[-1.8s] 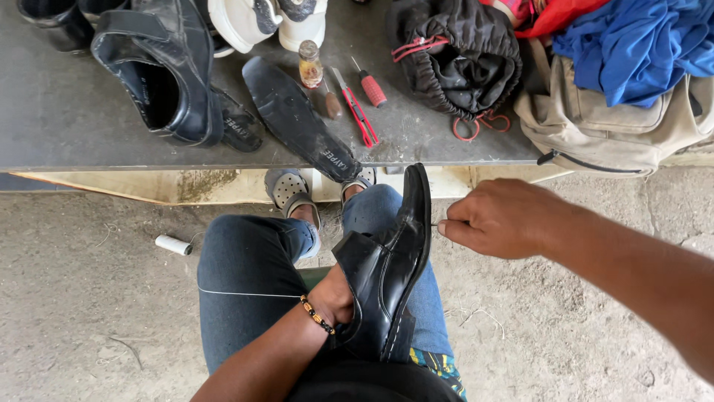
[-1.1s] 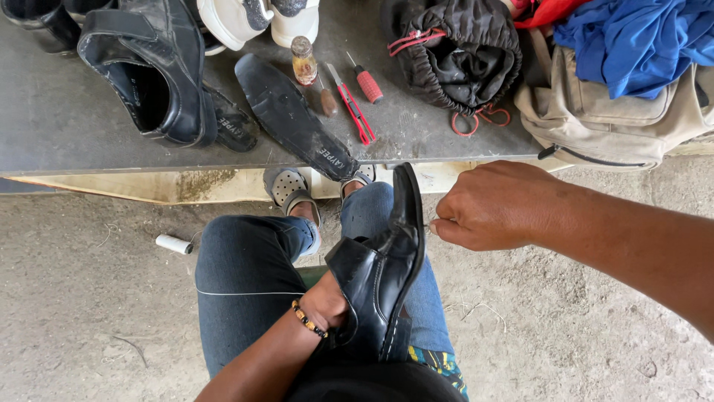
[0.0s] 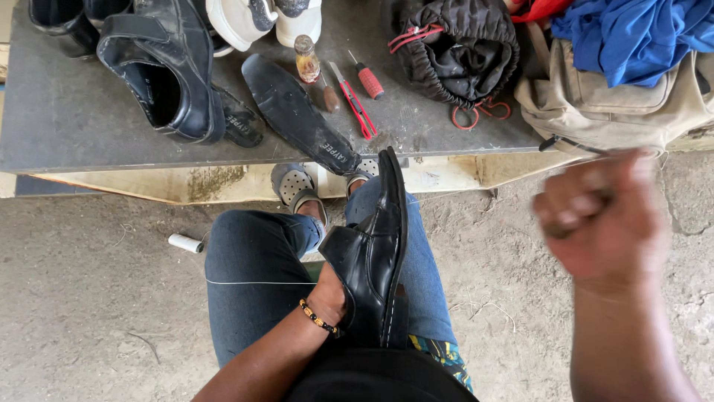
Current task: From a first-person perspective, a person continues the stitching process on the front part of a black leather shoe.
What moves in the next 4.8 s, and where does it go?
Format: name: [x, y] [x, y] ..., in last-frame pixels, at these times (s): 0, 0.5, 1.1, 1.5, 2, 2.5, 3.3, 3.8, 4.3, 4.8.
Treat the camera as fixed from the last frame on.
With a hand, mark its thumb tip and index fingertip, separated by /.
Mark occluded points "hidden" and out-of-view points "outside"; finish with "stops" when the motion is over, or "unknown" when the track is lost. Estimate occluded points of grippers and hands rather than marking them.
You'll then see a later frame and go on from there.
black leather shoe: [371, 255] [375, 256] [349, 256] [315, 277] [322, 285] [332, 286] [333, 283] [375, 261] [378, 255] [383, 243]
stitching awl: [591, 195] [457, 197] [428, 204] [505, 207] [571, 175] [484, 230] [410, 247] [445, 234] [446, 231] [438, 227]
white stitching thread: [259, 283] [250, 286] [237, 285] [422, 211] [452, 200] [240, 279] stops
left hand: [357, 242]/[376, 243] [346, 298]/[368, 276] [345, 281]/[354, 267] [278, 278]/[311, 256] [296, 288]/[321, 272] [312, 291]/[335, 279] [316, 299]/[327, 282] [367, 293]/[380, 269] [382, 293]/[387, 268] [383, 284]/[398, 256]
right hand: [614, 167]/[596, 194] [451, 212]/[441, 192] [422, 218]/[418, 223] [502, 241]/[484, 235] [560, 205]/[552, 205] [488, 240]/[473, 224] [417, 260]/[400, 243] [463, 248]/[433, 232] [460, 240]/[429, 240] [452, 235]/[425, 234]

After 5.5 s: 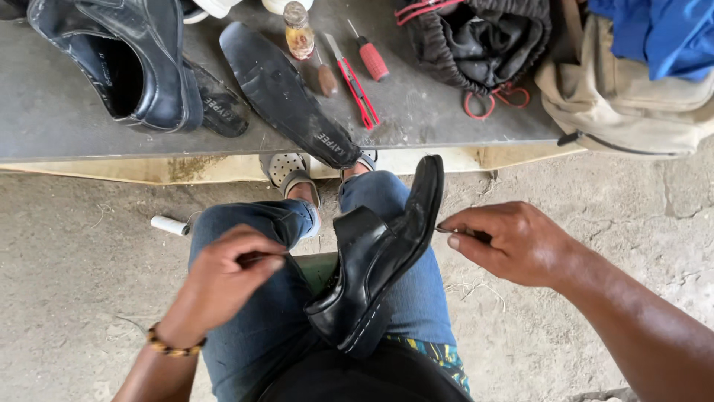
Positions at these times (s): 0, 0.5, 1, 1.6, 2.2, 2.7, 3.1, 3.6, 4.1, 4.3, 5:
stitching awl: [460, 232] [448, 233] [452, 228] [454, 230] [450, 241] [467, 223] [510, 230] [437, 234] [455, 239] [453, 239] [458, 242]
white stitching thread: [273, 257] [212, 289] [218, 288] [299, 331] [236, 296] [245, 296] [244, 298] [269, 265] [243, 301] stops
left hand: [284, 271]/[289, 266] [320, 290]/[332, 285] [337, 288]/[342, 274] [251, 373]/[265, 367] [377, 261]/[389, 263] [369, 250]/[384, 251] [356, 254]/[372, 250] [266, 275]/[269, 244] [336, 303]/[329, 247] [337, 303]/[329, 248] [334, 300]/[333, 251]
right hand: [453, 247]/[444, 233] [458, 247]/[447, 236] [447, 244]/[452, 242] [443, 245]/[449, 240] [436, 250]/[439, 249] [430, 257]/[472, 247] [487, 249]/[493, 260] [410, 258]/[429, 260] [453, 248]/[443, 237] [447, 251]/[438, 240] [456, 252]/[445, 241]

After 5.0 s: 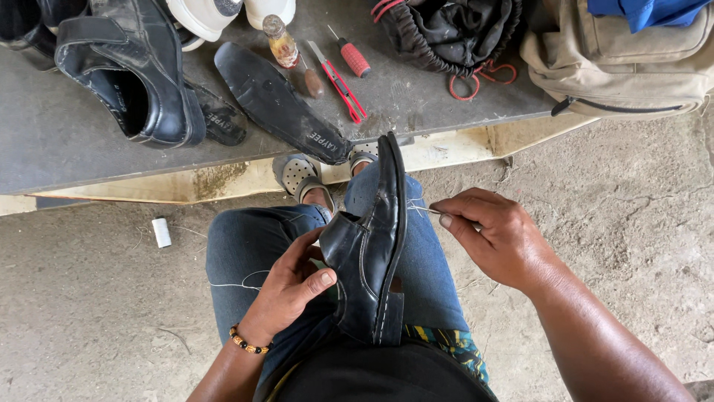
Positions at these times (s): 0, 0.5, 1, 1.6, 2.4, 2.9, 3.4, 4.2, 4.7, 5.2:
black leather shoe: [369, 248] [368, 247] [366, 247] [364, 244] [363, 244] [363, 247] [362, 245] [372, 241] [338, 288] [340, 283]
stitching awl: [446, 214] [445, 219] [653, 271] [432, 203] [520, 243] [423, 203] [429, 213] [436, 213] [479, 230] [420, 255]
white stitching thread: [243, 284] [244, 284] [233, 294] [252, 287] [250, 299] [256, 288] [233, 291] [253, 282] [242, 278] [242, 278]
left hand: [333, 281]/[333, 238] [333, 280]/[332, 238] [330, 279]/[325, 256] [360, 292]/[361, 294] [358, 277]/[372, 257] [348, 289]/[354, 280] [321, 293]/[324, 285] [379, 271]/[381, 256] [343, 291]/[349, 277] [329, 293]/[338, 272]
right hand: [445, 224]/[435, 215] [445, 230]/[435, 224] outside/[664, 263] [410, 213]/[408, 204] [494, 252]/[494, 276] [388, 231]/[416, 219] [388, 235]/[419, 231] [409, 222]/[419, 222] [473, 243]/[460, 235] [423, 276]/[407, 249]

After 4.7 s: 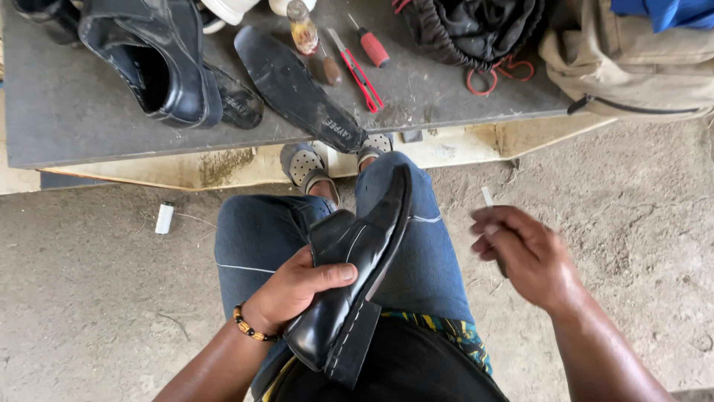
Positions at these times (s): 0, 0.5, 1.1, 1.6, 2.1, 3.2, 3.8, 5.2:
black leather shoe: [353, 274] [352, 270] [374, 256] [397, 247] [362, 225] [293, 295] [292, 295] [353, 230]
stitching awl: [493, 223] [436, 244] [451, 225] [460, 221] [422, 202] [362, 250] [366, 253] [422, 226]
left hand: [358, 276]/[363, 263] [342, 279]/[350, 260] [377, 270]/[386, 242] [404, 268]/[408, 243] [378, 254]/[384, 239] [293, 302]/[300, 286] [296, 305]/[304, 284] [371, 238]/[348, 204]
right hand: [487, 236]/[474, 228] [439, 264]/[423, 238] [471, 244]/[442, 223] [489, 232]/[453, 224] [433, 214]/[410, 196] [365, 262]/[346, 243] [371, 260]/[351, 247] [424, 240]/[403, 216]

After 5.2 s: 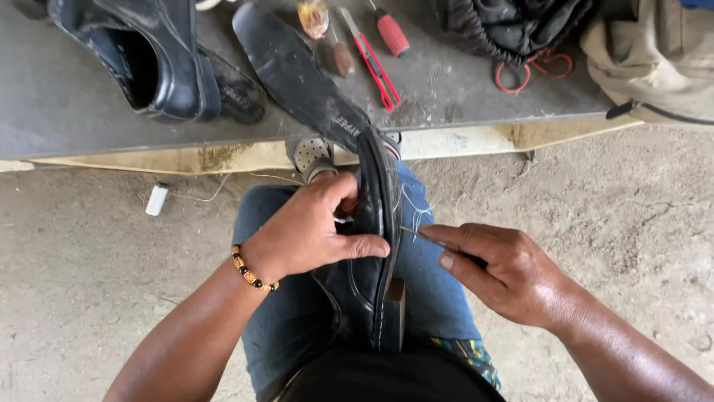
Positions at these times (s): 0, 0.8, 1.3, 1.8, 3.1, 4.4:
black leather shoe: [366, 246] [373, 242] [399, 236] [403, 236] [399, 247] [388, 245]
stitching awl: [443, 245] [436, 231] [447, 234] [436, 223] [458, 221] [524, 244]
white stitching thread: [415, 207] [415, 207] [415, 207] [415, 207] [316, 331] [468, 212]
left hand: [386, 257]/[361, 215] [402, 253]/[366, 220] [427, 259]/[404, 223] [429, 258]/[409, 221] [282, 359]/[296, 351] [373, 267]/[390, 246]
right hand: [445, 262]/[422, 231] [460, 253]/[425, 228] [478, 252]/[440, 232] [470, 253]/[438, 227] [465, 236]/[456, 221] [525, 243]/[506, 262]

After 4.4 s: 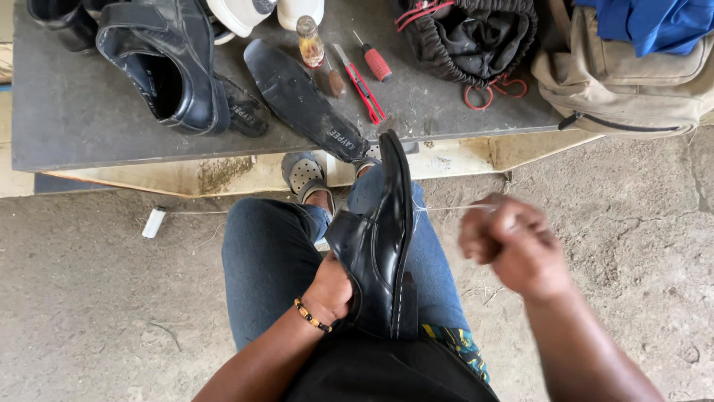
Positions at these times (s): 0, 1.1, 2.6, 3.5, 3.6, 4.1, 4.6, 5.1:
black leather shoe: [378, 246] [388, 244] [384, 242] [386, 244] [383, 246] [387, 238] [368, 257] [368, 255]
stitching awl: [491, 223] [458, 219] [478, 217] [436, 215] [431, 216] [487, 230] [454, 242] [437, 243]
white stitching thread: [446, 208] [432, 211] [451, 215] [307, 250] [307, 252] [212, 210] [423, 218] [418, 216]
left hand: [365, 267]/[380, 247] [359, 281]/[348, 227] [359, 277]/[350, 239] [341, 291]/[334, 319] [336, 299]/[329, 326] [395, 257]/[399, 245] [370, 256]/[372, 245] [370, 260]/[369, 249]
right hand: [491, 222]/[478, 241] [454, 229]/[445, 222] [472, 219]/[444, 206] [410, 238]/[448, 238] [408, 240]/[444, 239] [468, 215]/[462, 204] [463, 260]/[446, 241] [438, 253]/[423, 233]

